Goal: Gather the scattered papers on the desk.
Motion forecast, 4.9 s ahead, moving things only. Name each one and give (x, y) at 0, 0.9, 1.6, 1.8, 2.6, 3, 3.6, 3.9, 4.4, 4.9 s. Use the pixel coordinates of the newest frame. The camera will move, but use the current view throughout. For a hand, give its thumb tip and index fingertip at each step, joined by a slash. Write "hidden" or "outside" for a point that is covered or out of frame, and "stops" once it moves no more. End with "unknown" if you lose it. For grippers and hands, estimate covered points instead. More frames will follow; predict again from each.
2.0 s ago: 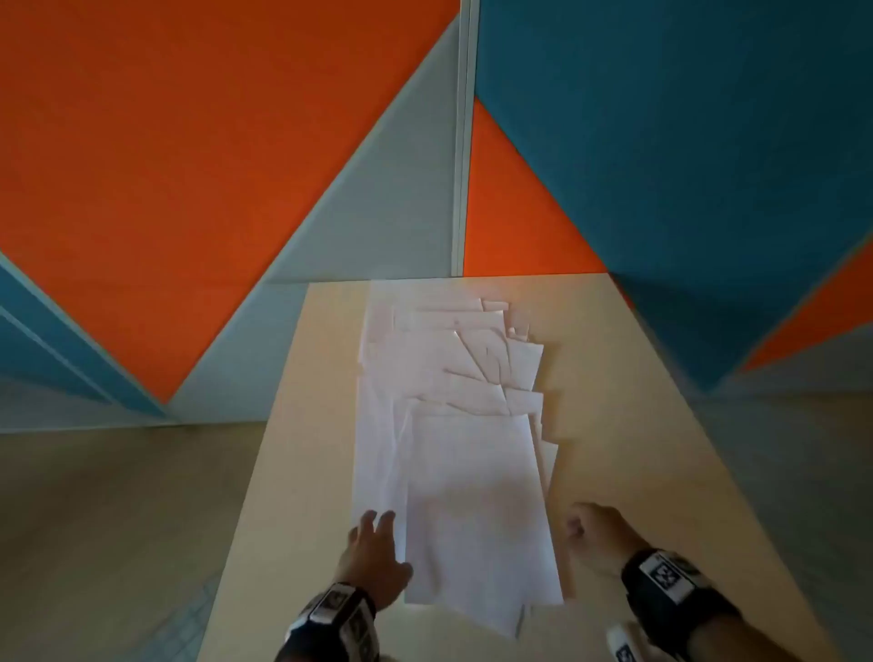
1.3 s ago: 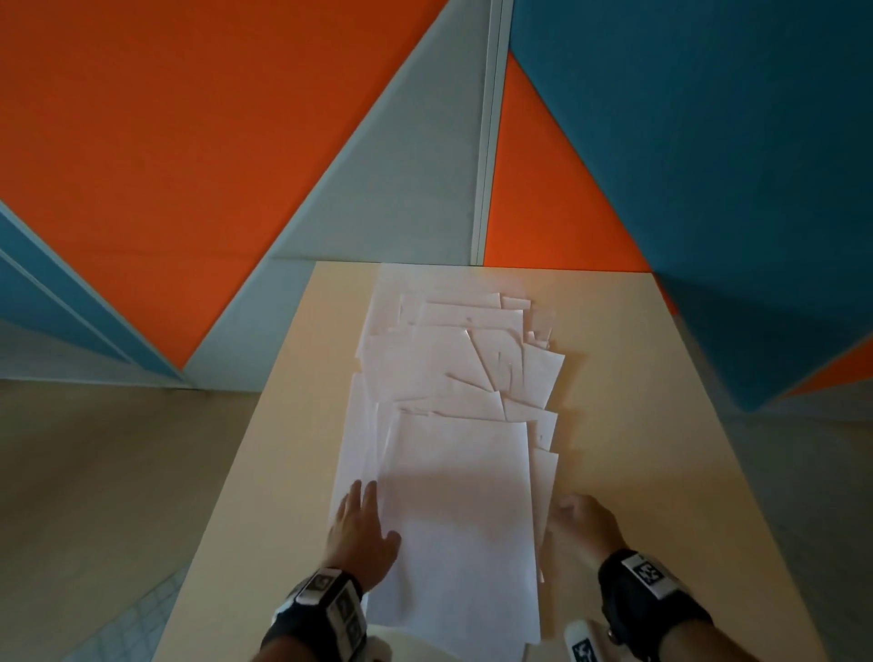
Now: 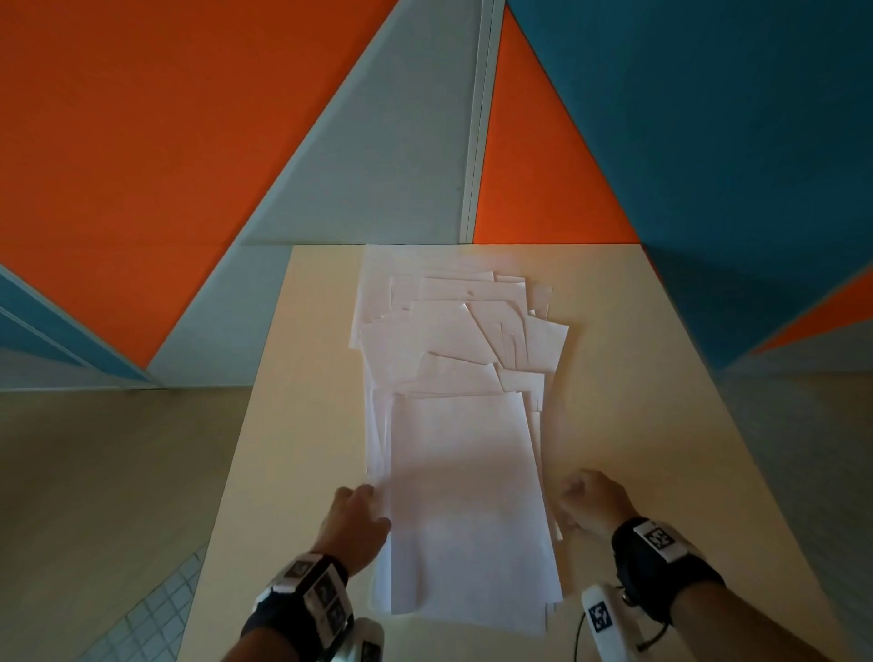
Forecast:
pile of white papers: (457, 416) (456, 420) (460, 404) (458, 402) (460, 404) (457, 400) (461, 379) stops
left hand: (380, 518)/(373, 492) (379, 460)/(360, 416) (406, 427)/(390, 383) (400, 422)/(385, 380) (403, 430)/(388, 385) (398, 412)/(386, 368) (424, 388)/(423, 360) (423, 387)/(417, 348) (408, 376)/(403, 344) (389, 370)/(387, 364)
right hand: (567, 498)/(560, 495) (561, 441)/(564, 435) (542, 432)/(546, 430) (543, 434)/(550, 433) (539, 438)/(548, 429) (546, 421)/(544, 414) (527, 374)/(533, 358) (555, 357)/(552, 355) (545, 338)/(545, 346) (544, 352)/(540, 359)

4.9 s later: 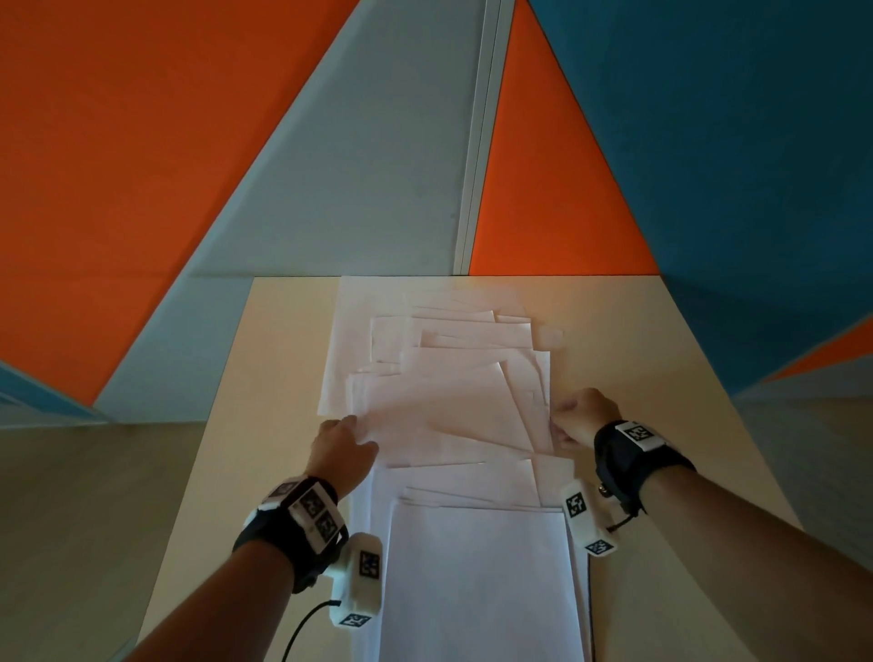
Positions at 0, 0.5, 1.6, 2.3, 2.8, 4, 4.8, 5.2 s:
pile of white papers: (457, 461) (454, 473) (458, 525) (455, 534) (452, 506) (446, 472) (444, 465) (446, 458)
left hand: (368, 449)/(366, 436) (360, 490)/(358, 482) (365, 595)/(367, 575) (358, 617)/(360, 574) (369, 542)/(360, 498) (377, 471)/(376, 424) (369, 427)/(357, 377) (375, 411)/(360, 365)
right hand: (560, 420)/(556, 428) (562, 465)/(562, 471) (576, 580)/(568, 589) (588, 580)/(578, 572) (579, 517)/(564, 525) (522, 437)/(527, 437) (522, 404)/(529, 391) (512, 395)/(527, 378)

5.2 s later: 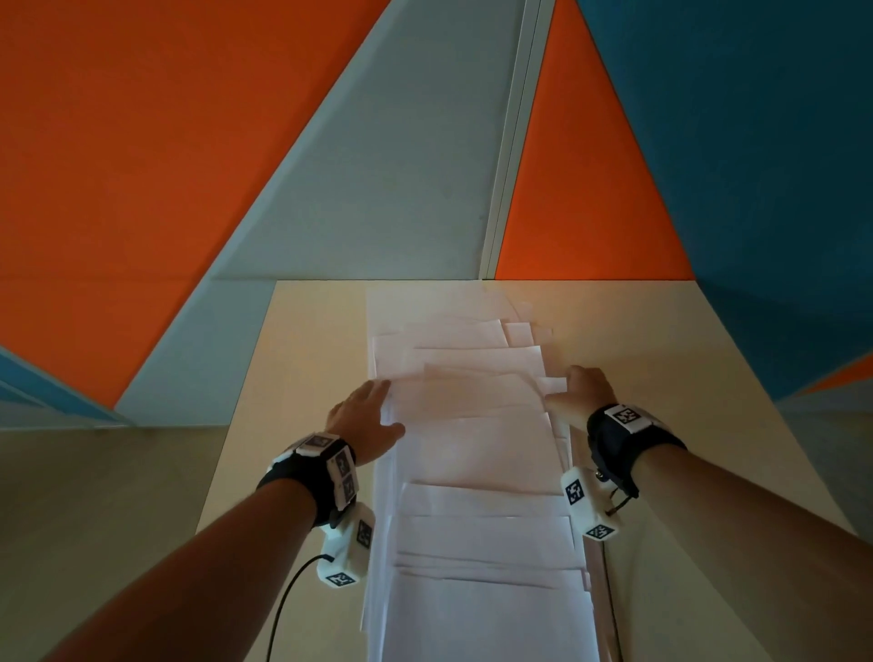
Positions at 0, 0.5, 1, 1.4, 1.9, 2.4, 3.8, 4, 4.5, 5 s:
pile of white papers: (475, 471) (467, 471) (468, 468) (467, 466) (465, 465) (461, 459) (475, 523) (473, 523) (473, 512) (471, 523)
left hand: (401, 420)/(385, 372) (404, 410)/(394, 374) (405, 393)/(390, 354) (402, 389)/(386, 347) (404, 395)/(385, 353) (405, 374)/(392, 338) (372, 501)/(362, 499) (382, 476)/(367, 449) (392, 466)/(365, 428) (395, 471)/(372, 442)
right hand: (544, 406)/(559, 387) (530, 387)/(531, 378) (521, 374)/(527, 336) (524, 369)/(528, 338) (532, 374)/(536, 378) (495, 357)/(500, 333) (581, 466)/(590, 461) (574, 467)/(578, 469) (576, 479)/(582, 476) (585, 519)/(585, 517)

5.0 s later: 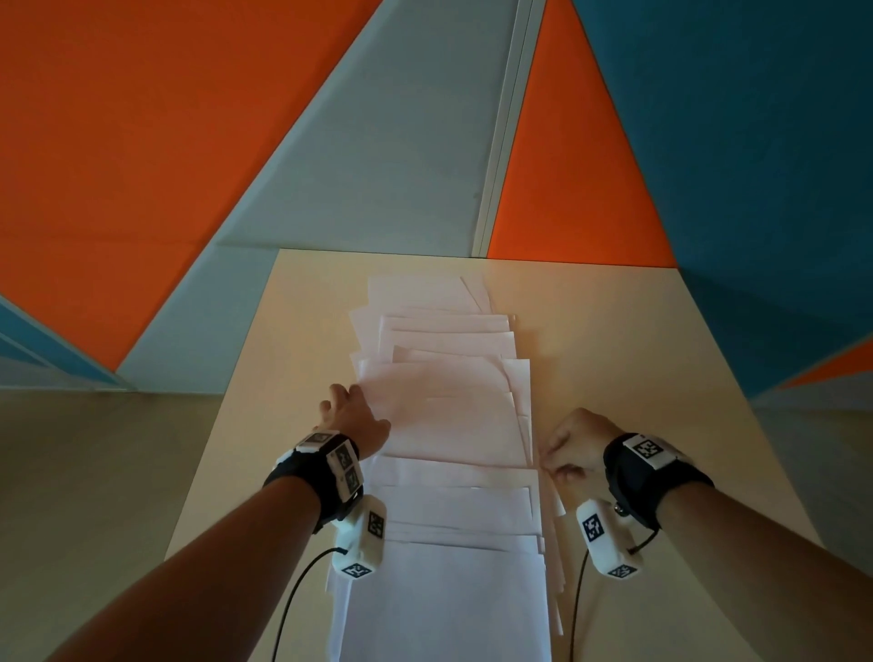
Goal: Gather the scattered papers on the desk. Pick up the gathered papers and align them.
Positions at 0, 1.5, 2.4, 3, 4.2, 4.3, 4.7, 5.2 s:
pile of white papers: (447, 471) (442, 521) (436, 460) (436, 438) (451, 446) (451, 446) (458, 463) (458, 459)
left hand: (381, 422)/(361, 397) outside/(424, 621) (408, 659)/(430, 564) (380, 559)/(354, 501) (379, 484)/(357, 455) (378, 480)/(355, 459) (381, 490)/(376, 479) (376, 477)/(373, 459)
right hand: (551, 471)/(551, 469) outside/(498, 632) (528, 658)/(506, 569) (554, 518)/(548, 507) (524, 458)/(533, 455) (521, 456)/(534, 462) (539, 458)/(555, 476) (550, 502)/(570, 518)

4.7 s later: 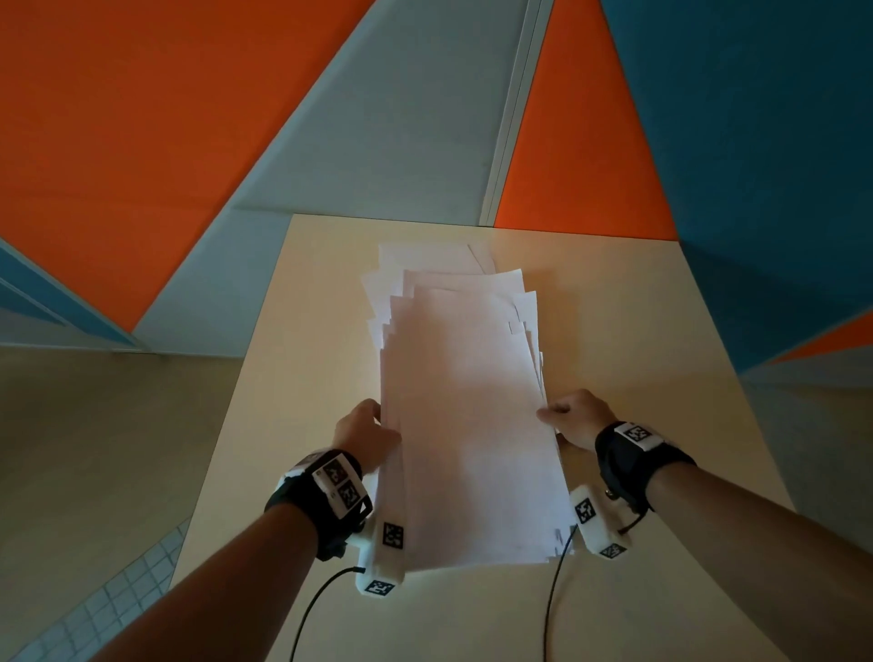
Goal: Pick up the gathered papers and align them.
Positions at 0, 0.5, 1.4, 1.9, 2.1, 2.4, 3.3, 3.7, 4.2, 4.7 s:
pile of white papers: (465, 414) (465, 410) (462, 411) (461, 395) (459, 382) (461, 362) (458, 340) (459, 343) (466, 345) (468, 343)
left hand: (395, 434)/(390, 426) (390, 424)/(387, 408) (390, 505)/(372, 452) (405, 533)/(406, 450) (409, 506)/(406, 435) (415, 482)/(412, 411) (427, 457)/(419, 386) (412, 390)/(378, 382) (423, 366)/(405, 378) (418, 343)/(400, 350)
right hand: (539, 411)/(553, 427) (546, 449)/(564, 463) (557, 514)/(566, 505) (535, 537)/(523, 463) (535, 503)/(524, 441) (529, 484)/(521, 414) (512, 455)/(516, 389) (524, 392)/(541, 398) (527, 378)/(539, 362) (526, 362)/(533, 352)

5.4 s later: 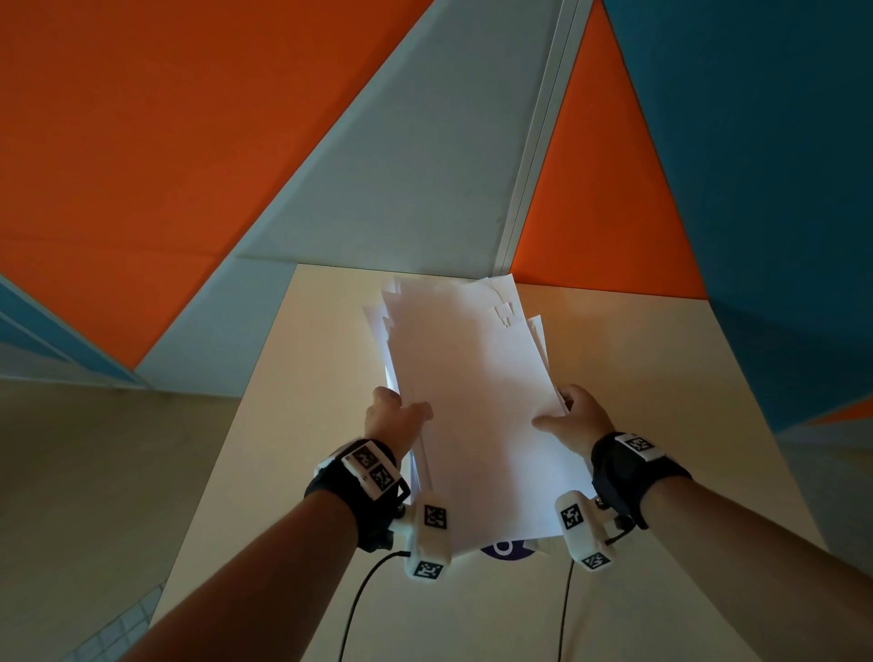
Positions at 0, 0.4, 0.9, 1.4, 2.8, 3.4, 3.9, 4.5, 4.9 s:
pile of white papers: (477, 414) (478, 418) (475, 463) (464, 555) (462, 512) (473, 485) (459, 482) (443, 484) (441, 476)
left hand: (428, 409)/(405, 405) (423, 418)/(399, 399) (398, 473)/(404, 436) (374, 569)/(369, 532) outside/(435, 605) outside/(488, 581) (454, 651)/(473, 559) (431, 656)/(448, 573) (427, 643)/(444, 553)
right hand: (535, 421)/(546, 402) (534, 415)/(540, 400) (545, 479)/(551, 452) (557, 621)/(568, 555) outside/(520, 590) (488, 417)/(493, 366) (470, 403)/(480, 358) (448, 377)/(459, 335) (451, 367)/(464, 330)

